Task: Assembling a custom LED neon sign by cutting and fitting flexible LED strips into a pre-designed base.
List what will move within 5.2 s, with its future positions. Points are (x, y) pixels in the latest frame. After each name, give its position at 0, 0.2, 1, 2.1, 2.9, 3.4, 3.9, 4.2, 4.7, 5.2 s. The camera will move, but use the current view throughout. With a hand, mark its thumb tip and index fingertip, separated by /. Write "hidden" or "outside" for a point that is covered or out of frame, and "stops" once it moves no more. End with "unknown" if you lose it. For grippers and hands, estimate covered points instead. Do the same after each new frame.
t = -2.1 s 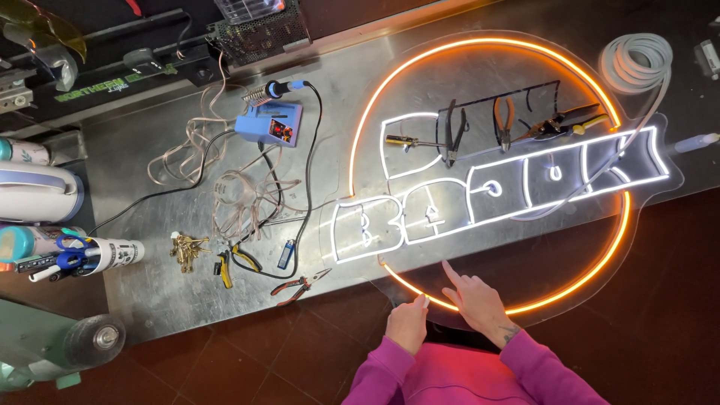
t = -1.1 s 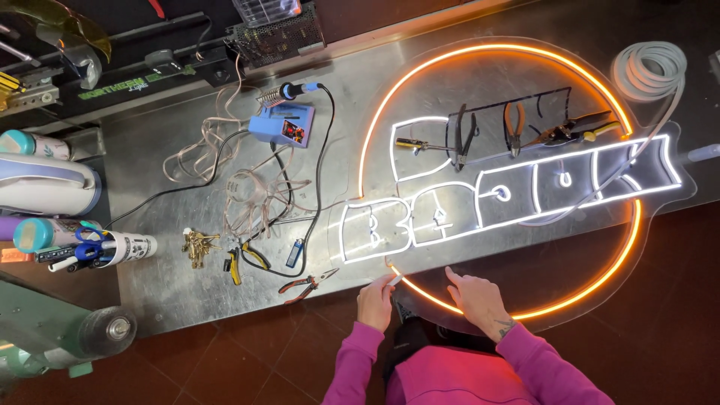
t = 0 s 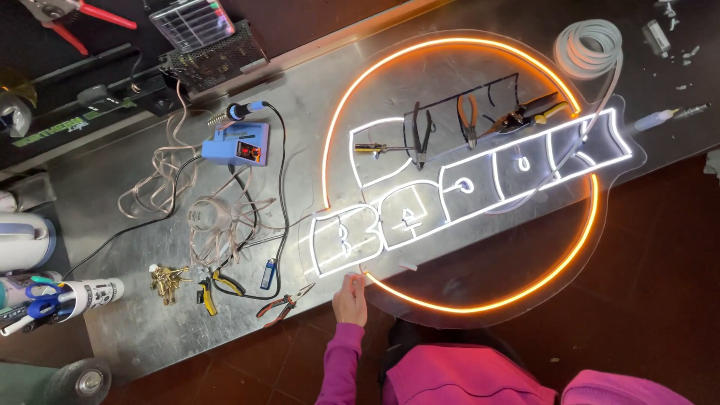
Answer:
coiled white flexible LED strip: (588, 51) (588, 51) (588, 51) (648, 22) (601, 30) (604, 18) (599, 1) outside stops
left hand: (359, 278)/(363, 283) (357, 277)/(361, 285) (353, 278)/(355, 294) (512, 215)/(519, 206) (414, 118)/(413, 93) (408, 116)/(410, 100) (418, 105)/(423, 100) (416, 105)/(421, 101) (414, 104)/(420, 100) (415, 114)/(420, 109)

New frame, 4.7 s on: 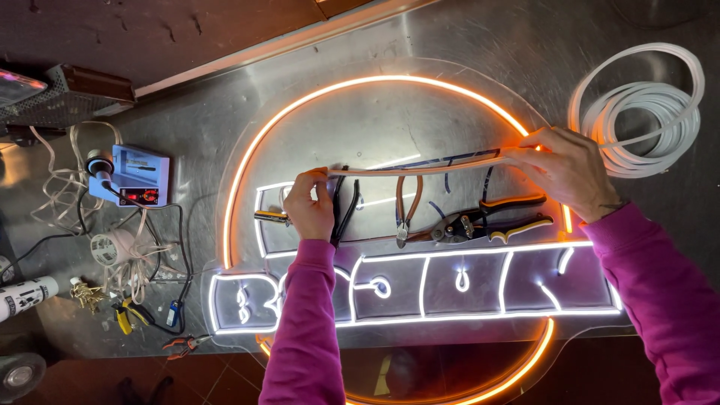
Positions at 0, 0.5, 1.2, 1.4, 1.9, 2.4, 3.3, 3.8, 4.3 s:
coiled white flexible LED strip: (639, 125) (622, 126) (504, 162) (543, 161) (615, 202) hidden outside outside outside
thin metal craft knife: (183, 276) (183, 276) (183, 276) (183, 276) (183, 276) (183, 276) (183, 276) (183, 276) (160, 277)
left hand: (321, 181)/(326, 180) (322, 193)/(326, 191) (319, 189)/(309, 175) (318, 191)/(312, 177) (389, 295)/(388, 276) (478, 369)/(478, 370) outside (392, 390)/(393, 381) (347, 380)/(343, 377)
right hand: (512, 159)/(508, 153) (514, 156)/(520, 164) (506, 155)/(511, 152) (515, 159)/(522, 161) (533, 253)/(536, 258) (500, 357)/(498, 360) outside/(356, 396) (180, 360)/(184, 348) (136, 296)/(136, 300)

